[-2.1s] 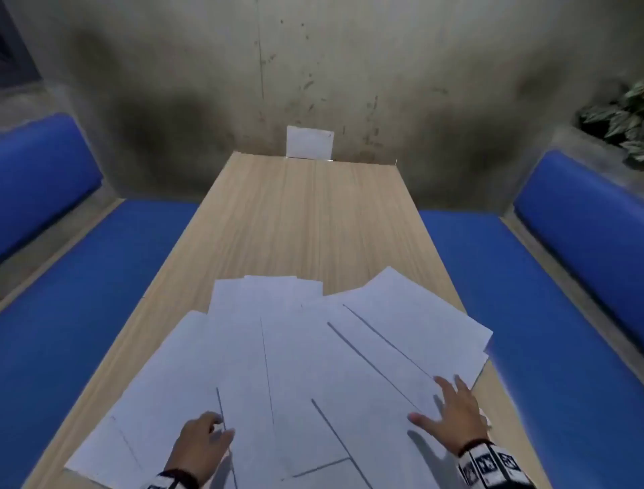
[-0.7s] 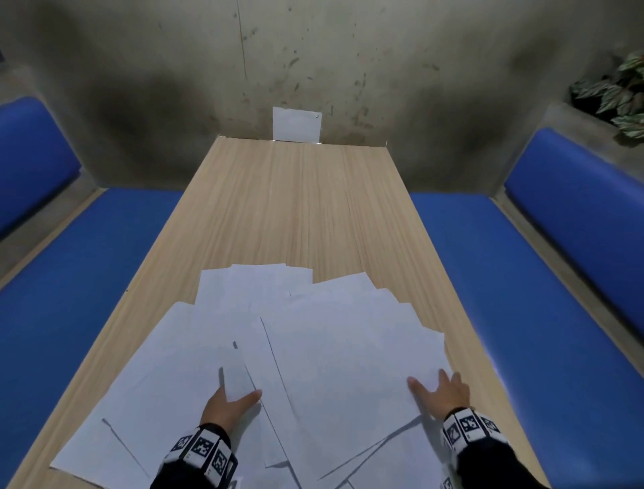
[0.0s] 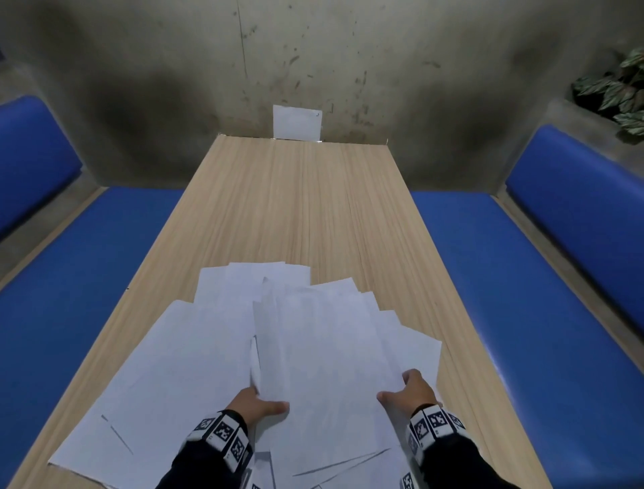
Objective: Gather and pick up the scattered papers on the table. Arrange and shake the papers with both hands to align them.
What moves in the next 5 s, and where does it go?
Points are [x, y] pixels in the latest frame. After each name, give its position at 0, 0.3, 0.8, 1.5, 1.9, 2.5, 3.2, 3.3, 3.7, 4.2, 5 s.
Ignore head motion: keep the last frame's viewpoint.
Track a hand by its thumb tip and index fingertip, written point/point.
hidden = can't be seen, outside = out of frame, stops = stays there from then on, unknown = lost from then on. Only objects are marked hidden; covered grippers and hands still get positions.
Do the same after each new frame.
stack of white papers: [327, 378] [332, 375] [344, 348] [328, 362] [320, 344] [316, 351] [254, 389] [255, 389] [254, 389] [256, 387] [251, 376]
left hand: [292, 409]/[277, 398] [309, 407]/[289, 397] [304, 384]/[302, 369] [287, 353]/[282, 322] [270, 348]/[267, 304] [280, 375]/[270, 353] [195, 400]/[187, 394] [196, 399]/[187, 393] [196, 402]/[188, 395] [199, 401]/[190, 395] [214, 379]/[214, 367]
right hand: [379, 395]/[400, 380] [381, 397]/[380, 391] [384, 383]/[386, 373] [371, 340]/[378, 323] [377, 334]/[380, 304] [358, 349]/[366, 330] [390, 398]/[432, 405] [377, 401]/[411, 405] [355, 374]/[393, 389] [351, 372]/[358, 381] [481, 268]/[492, 267]

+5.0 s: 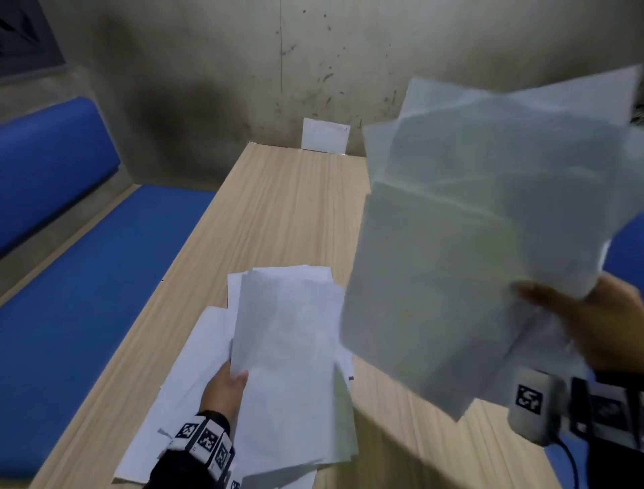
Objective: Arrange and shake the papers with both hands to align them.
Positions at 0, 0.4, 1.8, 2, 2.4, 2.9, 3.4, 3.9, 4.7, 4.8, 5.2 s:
stack of white papers: [287, 368] [359, 322] [332, 353] [294, 353] [242, 380] [306, 370] [316, 289] [313, 343] [316, 333] [314, 339] [316, 350]
left hand: [244, 371]/[243, 360] [280, 324]/[295, 310] [282, 355]/[284, 341] [245, 338]/[241, 322] [198, 369]/[186, 362] [272, 387]/[254, 370] [278, 330]/[268, 315] [270, 332]/[262, 328] [286, 334]/[266, 317] [286, 363]/[274, 333] [290, 354]/[272, 316]
right hand: [518, 281]/[528, 281] [428, 315]/[418, 292] [376, 364]/[378, 341] [371, 368]/[370, 360] [359, 373]/[370, 370] [350, 386]/[358, 377] [373, 326]/[376, 321] [414, 320]/[417, 313] [383, 372]/[381, 319] [368, 375]/[369, 330] [378, 366]/[388, 313]

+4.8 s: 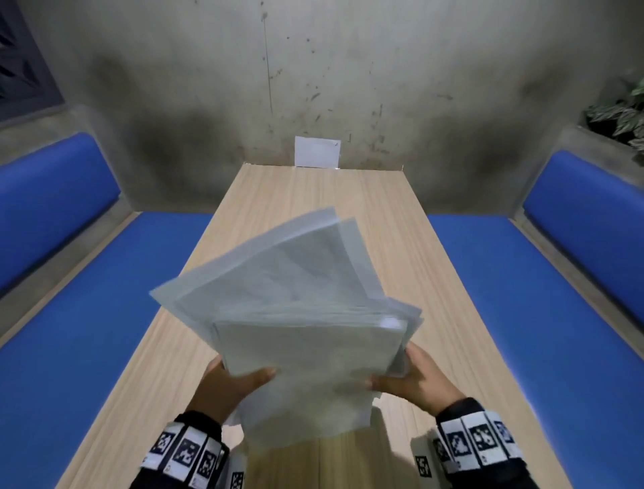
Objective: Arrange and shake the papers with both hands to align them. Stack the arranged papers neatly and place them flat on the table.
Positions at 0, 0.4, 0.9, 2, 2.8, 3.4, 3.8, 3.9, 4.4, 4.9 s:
stack of white papers: [308, 355] [310, 366] [310, 373] [326, 349] [327, 361] [330, 366] [329, 355] [330, 360] [329, 353] [326, 392]
left hand: [279, 381]/[269, 352] [283, 372]/[266, 334] [275, 388]/[277, 359] [272, 341]/[270, 321] [284, 361]/[271, 336] [278, 338]/[236, 289] [278, 348]/[269, 321] [282, 361]/[274, 329] [291, 377]/[286, 352] [285, 392]/[269, 383]
right hand: [362, 388]/[363, 342] [372, 378]/[381, 324] [411, 357]/[412, 352] [380, 340]/[382, 319] [375, 362]/[383, 331] [389, 341]/[399, 301] [377, 355]/[379, 319] [373, 363]/[376, 329] [372, 382]/[368, 355] [374, 404]/[378, 383]

